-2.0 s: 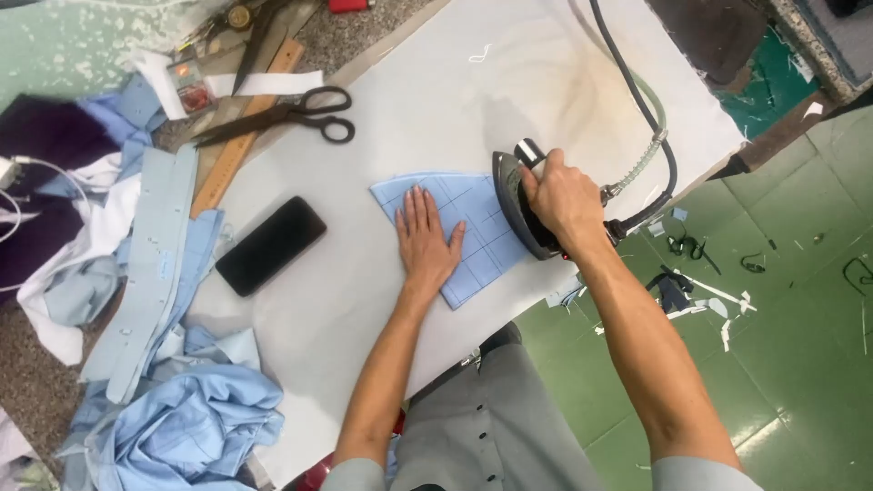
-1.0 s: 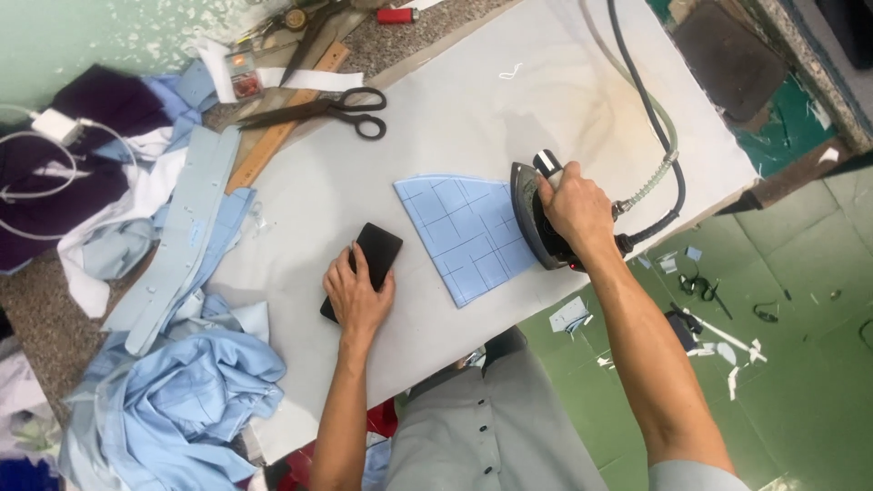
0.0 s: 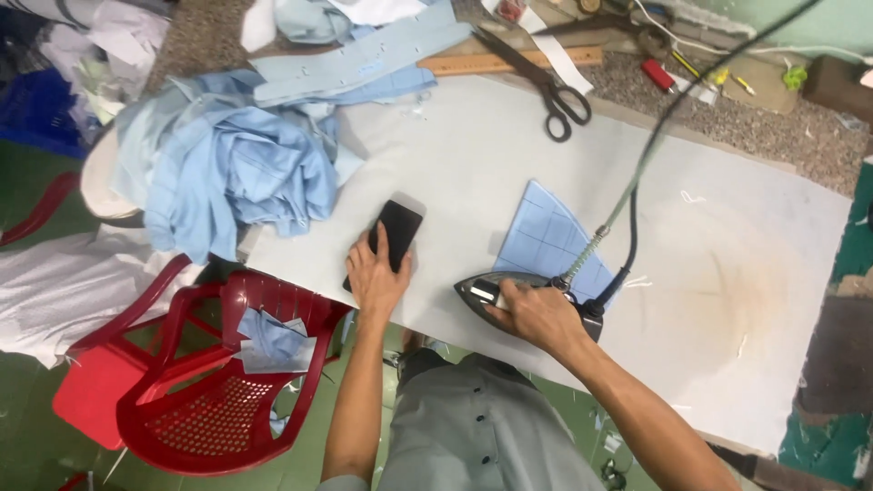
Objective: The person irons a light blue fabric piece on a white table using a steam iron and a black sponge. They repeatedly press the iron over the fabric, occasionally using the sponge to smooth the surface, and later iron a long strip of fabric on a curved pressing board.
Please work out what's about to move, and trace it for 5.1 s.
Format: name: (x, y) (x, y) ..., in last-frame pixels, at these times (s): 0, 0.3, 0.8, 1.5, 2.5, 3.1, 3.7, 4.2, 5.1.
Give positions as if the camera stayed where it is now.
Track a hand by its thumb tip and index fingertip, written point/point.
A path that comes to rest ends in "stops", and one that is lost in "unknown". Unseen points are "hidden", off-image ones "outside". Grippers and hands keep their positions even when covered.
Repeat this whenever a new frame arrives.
steam iron: (525, 303) (523, 306) (521, 276) (524, 215) (532, 178) (532, 176) (528, 160) (579, 280) (650, 287)
black rectangular sponge: (386, 244) (383, 245) (472, 324) (496, 286) (500, 269) (509, 247) (500, 255) (498, 233) (530, 199)
left hand: (406, 254)/(380, 224) (405, 255)/(379, 226) (487, 352)/(460, 317) (512, 298)/(495, 267) (521, 282)/(500, 251) (531, 260)/(507, 230) (517, 277)/(507, 240) (503, 256)/(515, 218) (545, 221)/(548, 186)
right hand: (491, 313)/(510, 296) (491, 311)/(509, 298) (484, 284)/(506, 272) (495, 209)/(514, 197) (503, 171)/(514, 155) (500, 168)/(518, 158) (496, 143)/(520, 136) (582, 242)/(606, 260) (661, 250)/(679, 268)

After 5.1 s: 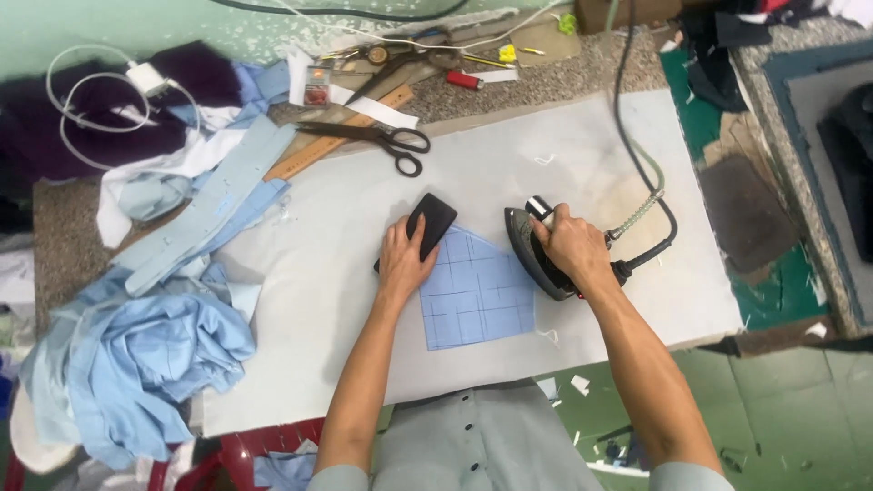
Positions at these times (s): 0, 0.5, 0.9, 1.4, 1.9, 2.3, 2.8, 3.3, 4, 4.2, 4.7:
steam iron: (551, 251) (560, 200) (561, 204) (561, 204) (561, 204) (556, 200) (506, 239) (457, 269) (459, 279) stops
light blue checked fabric piece: (475, 292) (475, 292) (475, 292) (467, 286) (412, 282) stops
black rectangular sponge: (417, 233) (392, 239) (307, 222) (295, 220) (295, 220) (295, 220) (295, 220) (295, 220) (295, 220) (296, 224) (309, 246)
left hand: (437, 246)/(423, 216) (412, 250)/(394, 220) (324, 228)/(318, 200) (414, 232)/(409, 235) (350, 237)/(342, 237) (394, 301)/(366, 274) (409, 289)/(384, 257) (421, 282)/(403, 245) (330, 249)/(293, 213) (309, 252)/(274, 223) (317, 274)/(294, 244)
right hand: (531, 222)/(558, 226) (524, 228)/(533, 207) (485, 355)/(486, 337) (431, 381)/(435, 354) (384, 392)/(386, 355) (548, 196)/(572, 166) (490, 215)/(515, 202) (440, 245)/(466, 252) (448, 247)/(478, 256) stops

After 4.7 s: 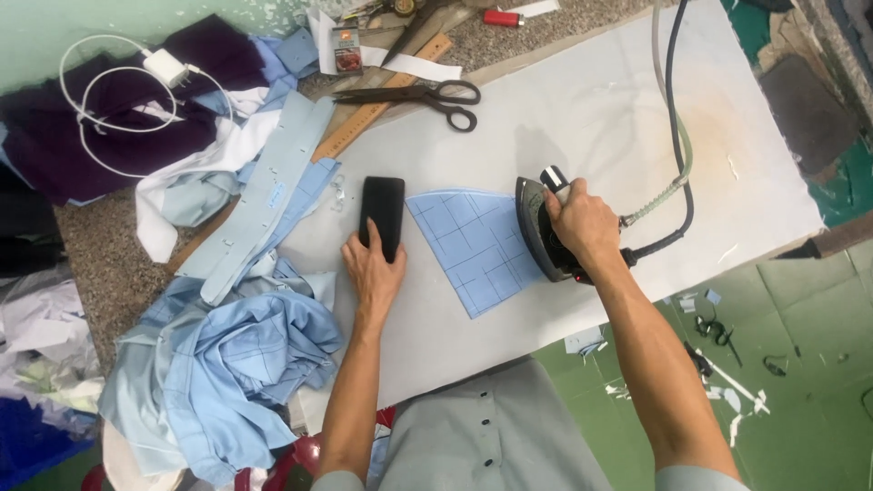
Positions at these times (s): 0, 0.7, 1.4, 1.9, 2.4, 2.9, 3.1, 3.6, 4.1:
steam iron: (559, 228) (636, 153) stops
black rectangular sponge: (381, 222) (544, 216) (407, 255) (381, 236) (383, 232) (392, 239) (394, 237) (398, 231) (404, 219)
large black scissors: (416, 94) (416, 94) (412, 92) (436, 105) (594, 249) (602, 239) (602, 237) (594, 306) (554, 333)
left hand: (400, 249)/(370, 222) (553, 242)/(543, 210) (430, 271)/(402, 257) (402, 248)/(372, 239) (405, 245)/(377, 234) (415, 251)/(390, 240) (417, 250)/(393, 238) (421, 247)/(397, 233) (420, 242)/(401, 222)
right hand: (545, 196)/(571, 200) (634, 134)/(651, 111) (463, 124)/(450, 111) (474, 134)/(458, 105) (605, 289)/(609, 280) (621, 271)/(621, 271) (622, 273)/(624, 268) (598, 348)/(583, 344) (556, 360)/(531, 382)

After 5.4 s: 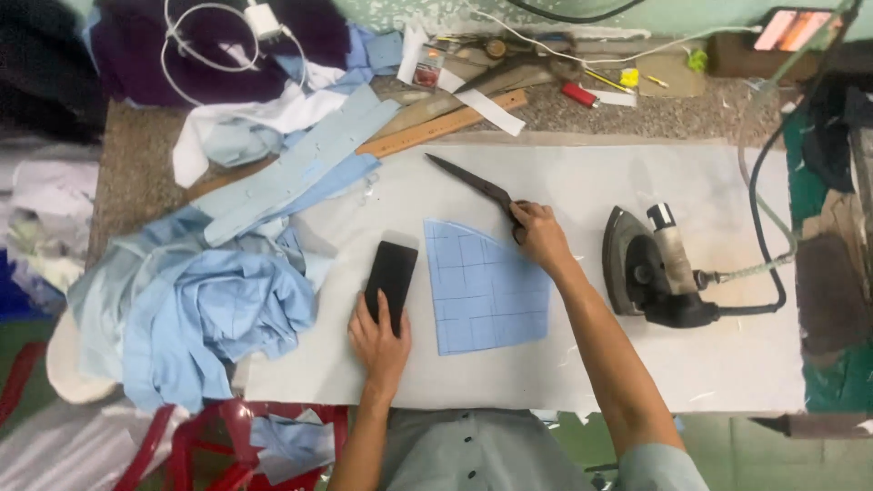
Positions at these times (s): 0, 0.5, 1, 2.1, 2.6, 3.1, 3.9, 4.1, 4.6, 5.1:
steam iron: (655, 270) (655, 270) (655, 270) (655, 270) (655, 270) (654, 272) (463, 277) (474, 281) (572, 327) (620, 337)
light blue checked fabric piece: (486, 291) (486, 291) (488, 292) (459, 415) (494, 316) (474, 325) stops
black rectangular sponge: (389, 288) (388, 286) (358, 248) (358, 248) (358, 248) (358, 248) (361, 273) (363, 276) (471, 273) (520, 276)
left hand: (401, 310)/(382, 292) (413, 303)/(389, 290) (444, 336)/(430, 324) (414, 351)/(430, 346) (464, 285)/(448, 267) (457, 387)/(433, 375) (381, 281)/(360, 253) (383, 283)/(363, 256) (482, 299)/(494, 268) (533, 302)/(550, 274)
right hand: (521, 232)/(511, 204) (561, 424)/(558, 402) (562, 415)/(564, 408) (525, 375)/(522, 365) (612, 307)/(626, 291) (666, 250)/(673, 241) (431, 267)/(452, 254) (444, 270)/(468, 263) (563, 302)/(582, 310) (625, 313)/(642, 314)

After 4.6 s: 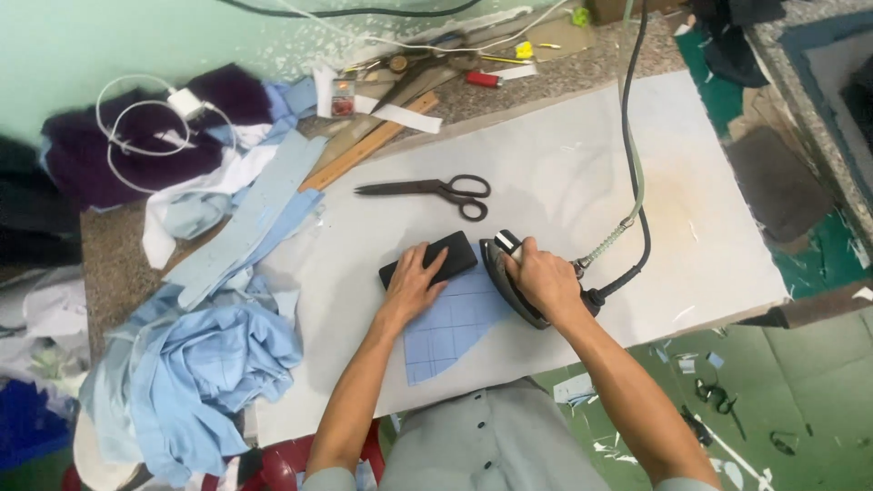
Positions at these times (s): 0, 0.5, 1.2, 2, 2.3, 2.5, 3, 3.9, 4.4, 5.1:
steam iron: (527, 281) (575, 276) (441, 315) (441, 357) (496, 309) (532, 307) (614, 306) (572, 194) (517, 156) (517, 156)
light blue checked fabric piece: (450, 321) (450, 321) (450, 321) (450, 321) (450, 321) (450, 321) (450, 321) (448, 294) (470, 276) (442, 313)
black rectangular sponge: (430, 263) (471, 252) (399, 268) (404, 261) (402, 260) (400, 260) (493, 279) (572, 140) stops
left hand: (445, 283)/(446, 251) (491, 270)/(497, 241) (376, 241)/(405, 257) (396, 251)/(403, 243) (420, 285)/(403, 243) (420, 284)/(403, 244) (504, 303)/(503, 272) (414, 343)/(392, 340) (507, 318)/(499, 323) (420, 346)/(427, 346)
right hand: (504, 258)/(527, 261) (565, 251)/(585, 249) (404, 328)/(419, 313) (426, 404)/(425, 375) (483, 349)/(482, 322) (519, 336)/(522, 316) (590, 330)/(598, 312) (553, 188)/(571, 154) (542, 267)/(547, 239) (474, 350)/(461, 345)

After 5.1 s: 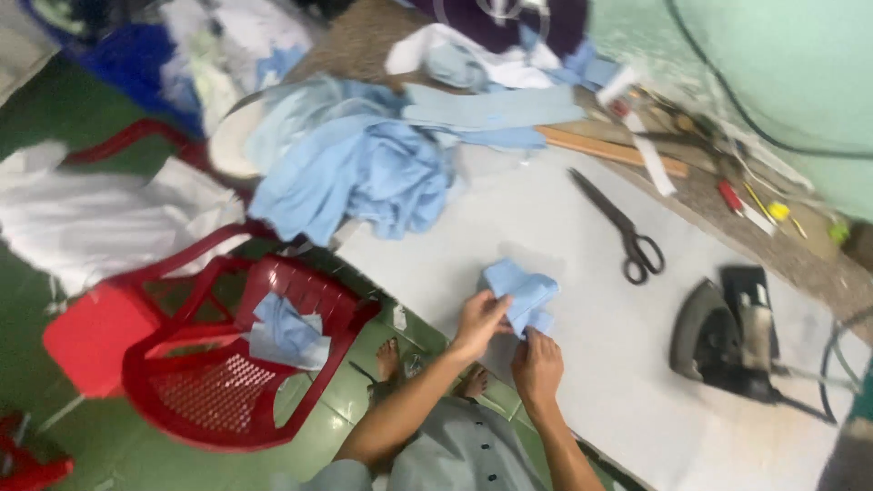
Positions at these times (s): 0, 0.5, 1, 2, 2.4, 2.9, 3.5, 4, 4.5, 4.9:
light blue checked fabric piece: (520, 296) (345, 325) (274, 281) (278, 297) stops
large black scissors: (623, 228) (623, 228) (623, 228) (623, 228) (615, 182) stops
oval padded pressing board: (235, 139) (235, 139) (235, 139) (235, 139) (235, 139) (235, 139) (244, 107) (232, 70) (60, 45) (442, 238)
left hand: (510, 296)/(507, 302) (257, 338)/(263, 350) (242, 327)/(249, 329) (524, 247)/(532, 230) (652, 251)/(647, 218) (522, 272)/(523, 241) (235, 139)/(225, 154) (219, 78)/(209, 103) (6, 116)/outside (378, 220)/(369, 204)
right hand: (527, 343)/(526, 329) (333, 292)/(329, 292) (264, 264)/(256, 255) (707, 243)/(733, 227) (750, 275)/(772, 259) (761, 260)/(771, 251) (291, 139)/(284, 112) (319, 139)/(327, 108) (327, 156)/(334, 129) (528, 247)/(497, 245)

